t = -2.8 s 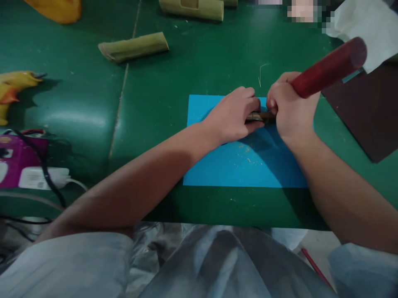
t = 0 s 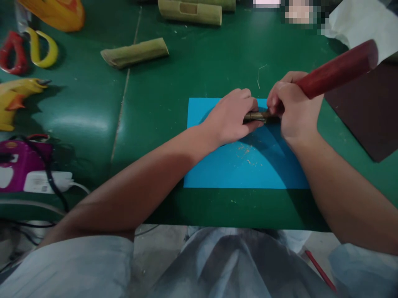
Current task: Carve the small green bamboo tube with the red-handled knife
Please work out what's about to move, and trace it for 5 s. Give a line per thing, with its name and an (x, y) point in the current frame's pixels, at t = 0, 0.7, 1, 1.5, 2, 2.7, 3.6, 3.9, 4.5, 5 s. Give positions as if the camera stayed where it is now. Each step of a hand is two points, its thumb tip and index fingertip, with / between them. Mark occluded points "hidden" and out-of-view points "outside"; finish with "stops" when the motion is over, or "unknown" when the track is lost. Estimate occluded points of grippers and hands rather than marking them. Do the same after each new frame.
red-handled carving knife: (323, 79) (317, 85) (326, 86) (322, 86) (321, 87) (317, 87) (314, 89) (321, 83) (325, 82) (318, 82)
left hand: (258, 121)/(254, 119) (258, 117)/(256, 117) (257, 120)/(252, 118) (258, 120)/(252, 115) (248, 124)/(250, 114) (247, 120)/(250, 112) (246, 120)/(250, 112) (245, 121)/(250, 113) (246, 121)/(251, 114) (250, 121)/(251, 114)
right hand: (264, 77)/(278, 107) (258, 92)/(276, 114) (271, 91)/(278, 110) (266, 73)/(278, 108) (263, 77)/(277, 107) (263, 83)/(273, 105) (261, 81)/(273, 106) (267, 77)/(277, 103) (274, 84)/(280, 104) (266, 85)/(273, 106)

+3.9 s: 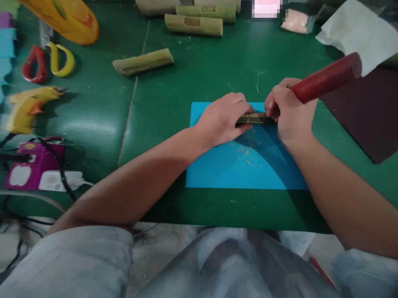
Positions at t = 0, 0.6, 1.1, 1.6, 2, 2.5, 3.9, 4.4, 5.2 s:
red-handled carving knife: (315, 86) (319, 85) (312, 86) (310, 81) (328, 71) (311, 76) (304, 73) (313, 74) (307, 71)
left hand: (245, 123)/(250, 116) (246, 124)/(250, 117) (249, 123)/(250, 117) (254, 123)/(255, 117) (254, 120)/(253, 116) (253, 121)/(254, 114) (249, 122)/(253, 114) stops
right hand: (265, 82)/(274, 106) (270, 88)/(277, 107) (264, 89)/(271, 108) (265, 91)/(273, 104) (277, 84)/(283, 102) (267, 87)/(273, 101) (258, 90)/(272, 102) (272, 83)/(276, 100) (264, 84)/(270, 98)

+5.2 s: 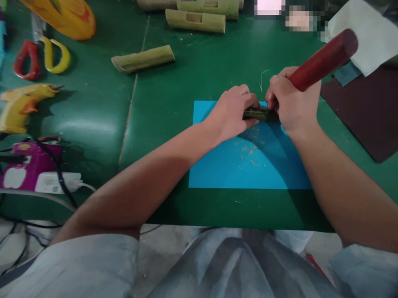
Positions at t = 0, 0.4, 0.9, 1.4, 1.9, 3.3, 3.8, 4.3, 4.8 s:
red-handled carving knife: (313, 70) (321, 70) (324, 64) (317, 74) (305, 80) (311, 77) (322, 77) (316, 78) (318, 80)
left hand: (251, 120)/(256, 112) (253, 120)/(257, 110) (253, 122)/(256, 116) (253, 125)/(256, 113) (256, 124)/(253, 117) (250, 125)/(248, 118) stops
right hand: (268, 83)/(276, 98) (274, 78)/(281, 96) (276, 82)/(280, 97) (270, 85)/(274, 102) (264, 91)/(272, 104) (267, 91)/(276, 103) (274, 87)/(282, 103) (266, 90)/(278, 107) (275, 85)/(281, 102)

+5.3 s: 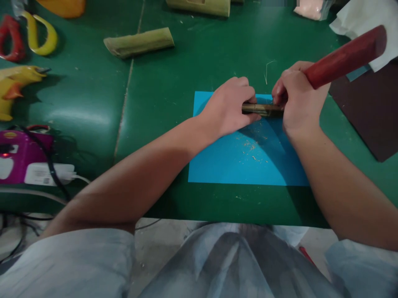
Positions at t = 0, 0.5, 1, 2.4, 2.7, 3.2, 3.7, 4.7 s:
red-handled carving knife: (330, 68) (328, 68) (332, 71) (329, 71) (332, 69) (332, 70) (320, 78) (328, 72)

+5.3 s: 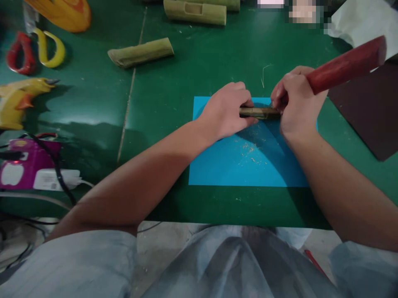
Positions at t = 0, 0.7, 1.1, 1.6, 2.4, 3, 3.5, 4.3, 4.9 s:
red-handled carving knife: (330, 74) (322, 77) (327, 74) (324, 75) (325, 76) (323, 74) (331, 77) (319, 77) (327, 74)
right hand: (280, 84)/(282, 99) (276, 85)/(278, 101) (274, 85)/(282, 103) (278, 84)/(282, 100) (278, 78)/(284, 101) (275, 86)/(280, 102) (275, 72)/(284, 105) (269, 78)/(276, 98) (275, 73)/(283, 98)

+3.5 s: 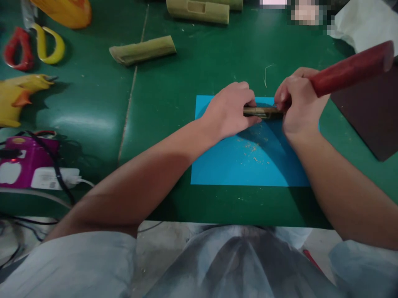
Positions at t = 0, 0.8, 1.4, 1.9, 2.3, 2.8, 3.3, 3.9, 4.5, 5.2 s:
red-handled carving knife: (335, 77) (323, 77) (331, 74) (324, 76) (315, 66) (359, 61) (342, 81) (316, 96) (311, 98) (309, 97)
small thin green bamboo tube: (261, 112) (261, 113) (261, 113) (261, 113) (260, 112) (264, 117) (266, 119) (264, 121) stops
right hand: (279, 72)/(287, 105) (273, 77)/(280, 97) (279, 72)/(286, 97) (279, 80)/(283, 96) (268, 83)/(281, 100) (288, 63)/(291, 91) (276, 95)/(290, 81) (267, 117)/(271, 106) (266, 119)/(268, 106) (262, 117)/(268, 103)

